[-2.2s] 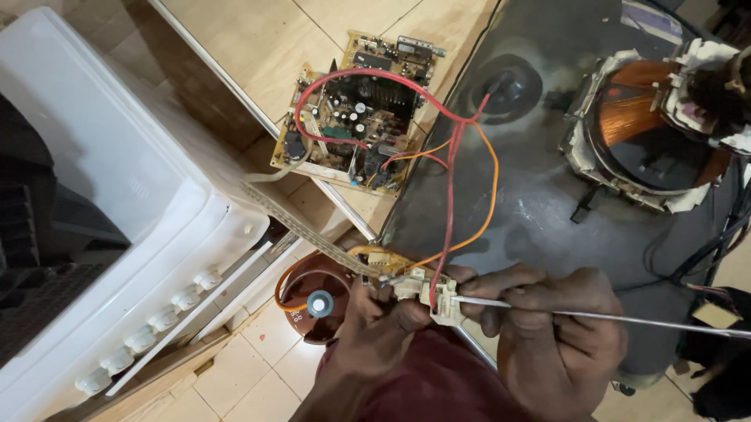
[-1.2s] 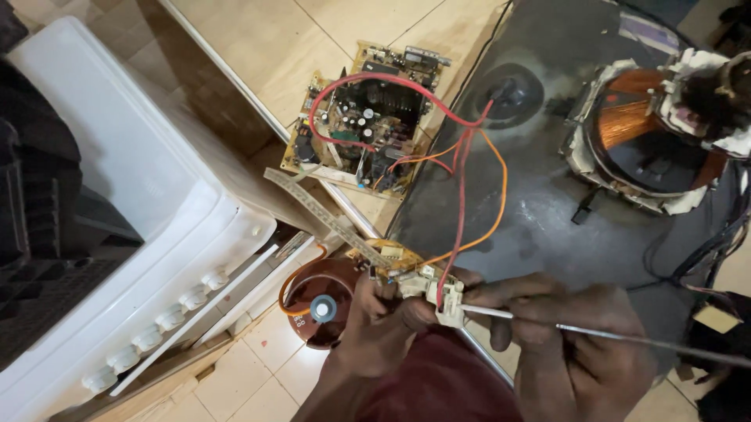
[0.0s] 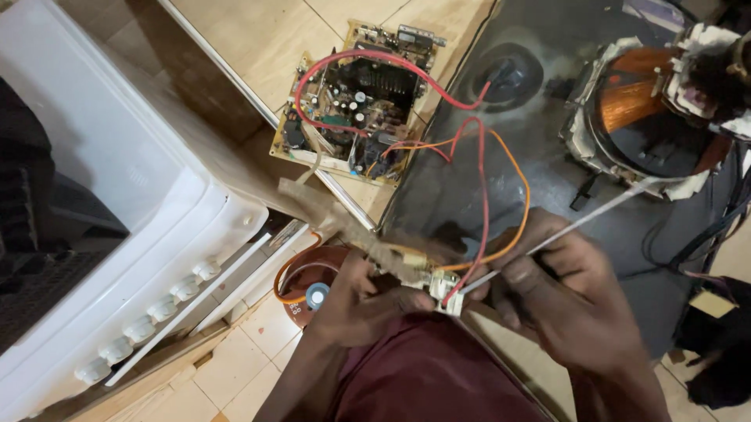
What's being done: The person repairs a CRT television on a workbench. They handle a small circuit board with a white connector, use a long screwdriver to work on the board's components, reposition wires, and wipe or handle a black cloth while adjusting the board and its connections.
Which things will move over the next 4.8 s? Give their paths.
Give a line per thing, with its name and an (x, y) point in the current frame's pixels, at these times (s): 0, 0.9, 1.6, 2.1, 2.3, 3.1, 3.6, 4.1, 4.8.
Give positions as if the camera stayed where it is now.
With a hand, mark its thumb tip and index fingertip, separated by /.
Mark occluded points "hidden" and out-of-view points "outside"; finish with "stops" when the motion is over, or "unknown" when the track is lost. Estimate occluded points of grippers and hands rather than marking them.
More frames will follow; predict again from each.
small yellow circuit board with round socket: (411, 265) (411, 243) (410, 245) (416, 251) (420, 239) (396, 198) (396, 196) (397, 195) (404, 188)
long thin metal screwdriver rod: (556, 236) (534, 248) (538, 259) (587, 258) (603, 287) (559, 248) (563, 233) (516, 214) (525, 205)
white plastic connector with red wire: (447, 293) (455, 300) (456, 289) (461, 298) (460, 290) (408, 194) (416, 193) (429, 199) (458, 205)
left hand: (432, 307)/(441, 267) (431, 300)/(447, 270) (432, 292)/(432, 264) (444, 304)/(454, 275) (440, 286)/(446, 264) (367, 194)/(424, 182) (379, 191)/(431, 179) (394, 204)/(430, 196) (422, 221)/(427, 205)
right hand: (511, 262)/(504, 263) (523, 263)/(507, 267) (524, 263)/(505, 266) (527, 280)/(516, 285) (531, 290)/(521, 288) (506, 253)/(508, 236) (497, 237)/(514, 233) (508, 219)/(513, 208) (523, 210)/(512, 202)

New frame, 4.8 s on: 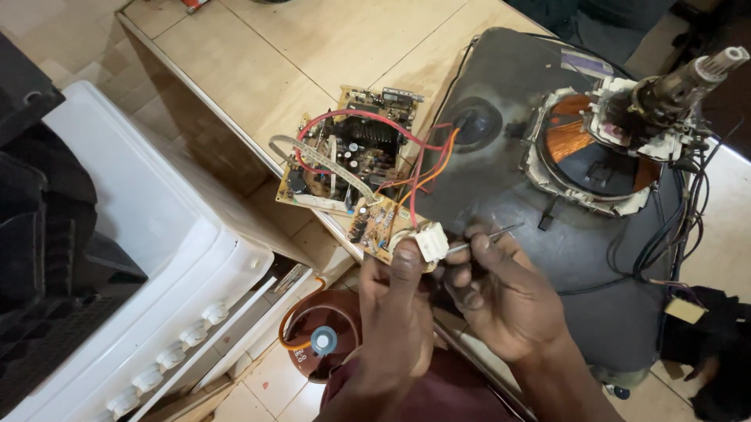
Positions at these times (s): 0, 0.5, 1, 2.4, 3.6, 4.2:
small yellow circuit board with round socket: (385, 230) (375, 245) (380, 256) (385, 239) (397, 253) (397, 255)
long thin metal screwdriver rod: (486, 238) (507, 260) (490, 262) (519, 256) stops
white plastic connector with red wire: (432, 241) (429, 244) (426, 244) (443, 251) (455, 241) (454, 244)
left hand: (401, 256)/(407, 244) (415, 265)/(406, 245) (414, 270)/(410, 246) (393, 255)/(412, 241) (401, 257)/(424, 227) (397, 255)/(420, 230)
right hand: (485, 242)/(475, 236) (478, 263)/(471, 247) (440, 264)/(439, 268) (470, 253)/(457, 237) (492, 233)/(471, 223) (489, 236)/(466, 229)

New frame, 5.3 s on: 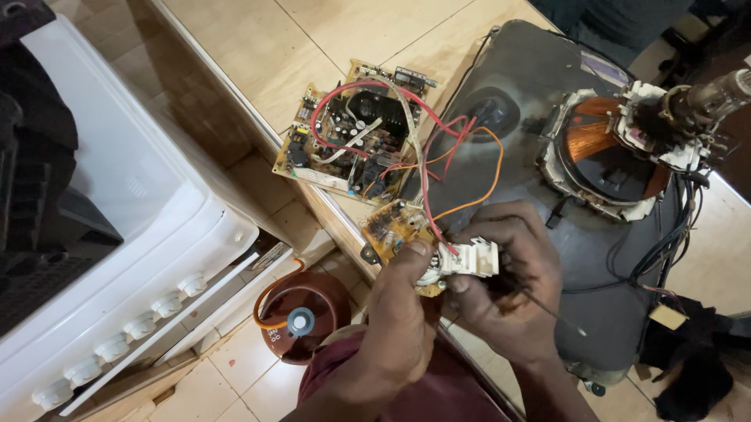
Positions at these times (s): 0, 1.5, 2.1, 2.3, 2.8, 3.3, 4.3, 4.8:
small yellow circuit board with round socket: (405, 240) (412, 251) (411, 247) (414, 246) (422, 234) (428, 233) (432, 238) (418, 232)
long thin metal screwdriver rod: (532, 298) (530, 324) (534, 328) (531, 289) (611, 280) (583, 304) (556, 314) (571, 277)
white plastic connector with red wire: (469, 258) (484, 274) (478, 282) (454, 255) (438, 222) (452, 219) (464, 224) (473, 235)
left hand: (417, 249)/(443, 238) (429, 270)/(457, 266) (425, 269)/(453, 288) (406, 240)/(431, 224) (398, 219)/(449, 209) (401, 211)/(448, 196) (412, 216)/(460, 203) (414, 223)/(451, 191)
right hand: (448, 279)/(460, 242) (459, 293)/(469, 256) (449, 303)/(464, 254) (460, 290)/(467, 228) (641, 263)/(548, 230) (542, 292)/(532, 268) (506, 299)/(519, 292) (535, 261)/(527, 271)

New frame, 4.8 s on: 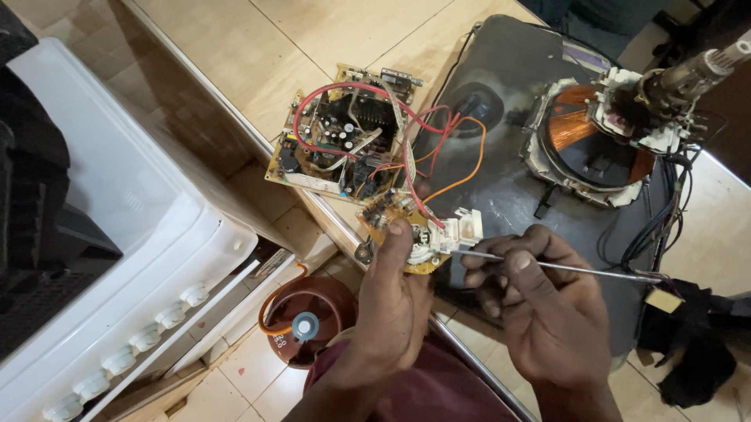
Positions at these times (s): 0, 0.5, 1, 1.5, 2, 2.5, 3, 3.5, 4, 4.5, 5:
small yellow circuit board with round socket: (404, 231) (403, 233) (422, 230) (408, 236) (400, 233) (398, 239) (402, 243) (422, 250) (415, 232) (411, 243) (401, 244)
long thin metal screwdriver rod: (557, 267) (563, 276) (608, 326) (615, 316) (521, 341) (475, 351) (462, 344) (500, 350) (596, 334) (542, 289) (586, 264)
white plastic connector with red wire: (458, 231) (460, 239) (469, 246) (414, 266) (386, 278) (390, 290) (395, 298) (427, 312) (462, 280) (472, 277) (501, 256)
left hand: (397, 222)/(434, 188) (396, 232)/(442, 204) (423, 247)/(433, 232) (386, 252)/(421, 237) (375, 242)/(411, 230) (388, 265)/(427, 232) (384, 260)/(427, 232) (412, 302)/(411, 303) (417, 259)/(428, 233) (421, 264)/(437, 253) (400, 251)/(421, 231)
right hand: (521, 253)/(514, 263) (523, 264)/(522, 271) (518, 304)/(530, 295) (559, 302)/(569, 286) (455, 316)/(454, 309) (444, 321)/(451, 329) (445, 339)/(434, 305) (478, 331)/(474, 324) (543, 296)/(537, 276) (446, 298)/(456, 259) (489, 274)/(491, 244)

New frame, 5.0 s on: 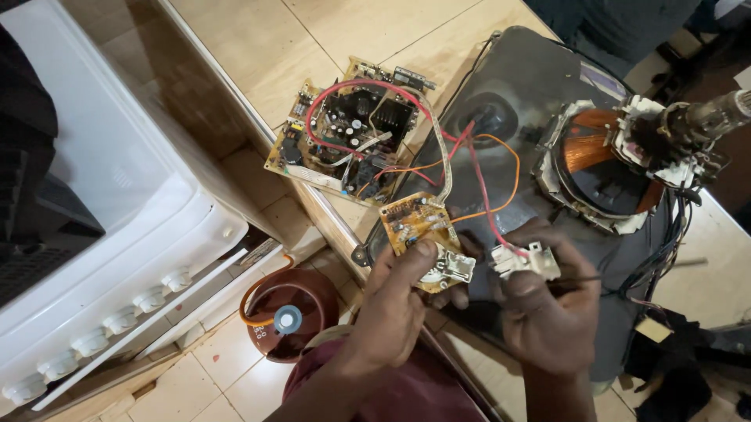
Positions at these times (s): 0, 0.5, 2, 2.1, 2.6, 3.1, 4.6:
small yellow circuit board with round socket: (424, 240) (418, 241) (449, 215) (443, 215) (435, 215) (418, 218) (504, 409)
long thin metal screwdriver rod: (610, 274) (580, 237) (564, 236) (566, 236) (575, 245) (586, 271) (607, 216)
white plastic connector with red wire: (524, 260) (541, 237) (510, 228) (514, 229) (492, 239) (546, 242) (633, 149)
left hand: (424, 247)/(444, 230) (431, 272)/(431, 253) (424, 202)/(477, 186) (422, 202)/(472, 187) (413, 207)/(458, 183) (396, 217)/(423, 206) outside/(543, 407)
right hand: (510, 277)/(515, 247) (589, 230)/(526, 224) (551, 219)/(511, 243) (552, 219)/(508, 239) (546, 229)/(517, 249) (505, 269)/(536, 210) (588, 183)/(637, 115)

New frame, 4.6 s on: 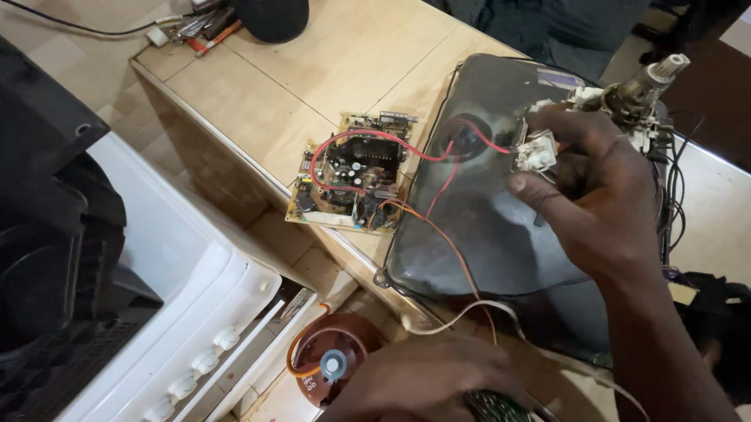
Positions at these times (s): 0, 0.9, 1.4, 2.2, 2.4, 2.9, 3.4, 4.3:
small yellow circuit board with round socket: (493, 408) (387, 349) (337, 282) (332, 293) (327, 293) (326, 292) (374, 279) (414, 299)
long thin metal screwdriver rod: (542, 211) (549, 203) (520, 256) (473, 224) (461, 224) (502, 232) (597, 305) outside
white plastic connector with red wire: (536, 154) (538, 122) (523, 203) (452, 142) (434, 149) (418, 177) stops
left hand: outside/(527, 399) (411, 366)/(415, 325) (336, 282)/(362, 250) (311, 294)/(352, 256) (271, 287)/(329, 251) (277, 281)/(332, 263) (304, 266)/(404, 238) (387, 332)/(390, 255)
right hand: (518, 187)/(539, 123) (518, 155)/(541, 96) (500, 225)/(524, 177) (452, 180)/(468, 113) (438, 175)/(458, 115) (464, 184)/(495, 130) (574, 281)/(603, 237) outside

